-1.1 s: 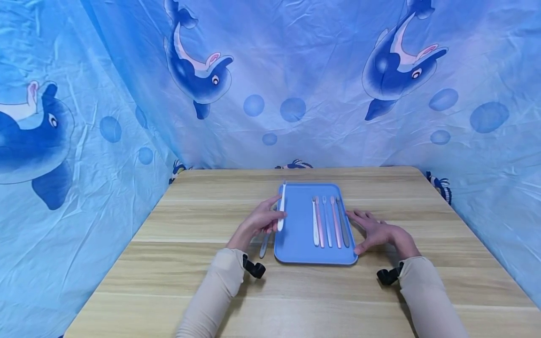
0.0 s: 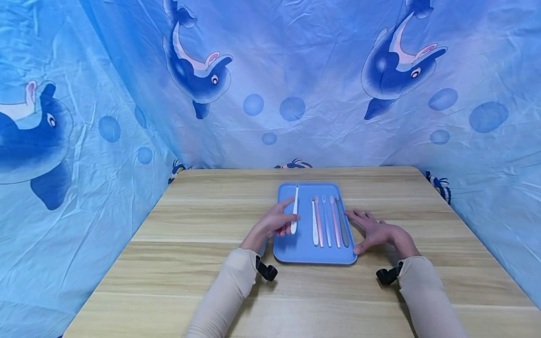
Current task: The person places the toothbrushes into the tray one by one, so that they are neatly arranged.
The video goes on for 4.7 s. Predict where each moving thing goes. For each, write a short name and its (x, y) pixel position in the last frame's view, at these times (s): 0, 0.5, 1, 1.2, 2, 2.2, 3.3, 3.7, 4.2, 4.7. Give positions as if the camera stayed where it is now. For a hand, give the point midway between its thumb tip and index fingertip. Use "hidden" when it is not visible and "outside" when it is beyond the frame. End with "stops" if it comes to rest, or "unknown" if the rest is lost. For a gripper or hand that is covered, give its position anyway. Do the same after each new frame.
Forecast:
white toothbrush: (296, 209) (302, 211) (305, 213) (305, 214) (308, 219) stops
left hand: (294, 208) (300, 209) (304, 211) (305, 213) (307, 219) (307, 219) (298, 208) (284, 206) (269, 207) (262, 210)

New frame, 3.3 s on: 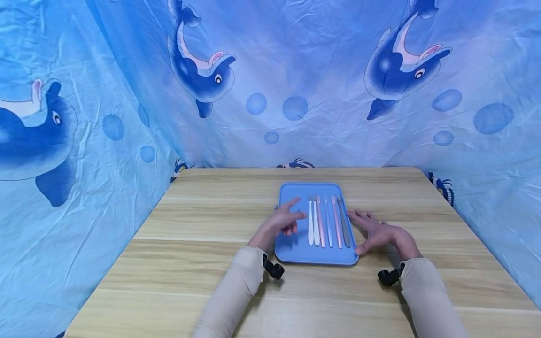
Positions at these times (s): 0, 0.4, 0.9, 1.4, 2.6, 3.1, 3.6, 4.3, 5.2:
left hand: (299, 208) (286, 205) (271, 206) (263, 210) (265, 226) (267, 226) (266, 226) (265, 224) (263, 214)

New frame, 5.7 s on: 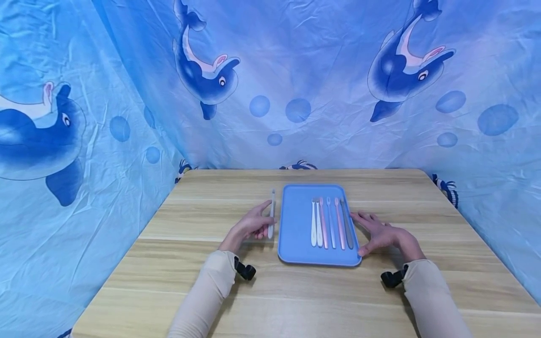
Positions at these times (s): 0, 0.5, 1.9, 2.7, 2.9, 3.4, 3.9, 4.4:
gray toothbrush: (272, 215) (274, 214) (292, 214) (303, 215) (304, 216) (305, 218) (306, 221) (308, 224)
left hand: (269, 211) (272, 211) (291, 211) (301, 212) (303, 213) (304, 215) unknown

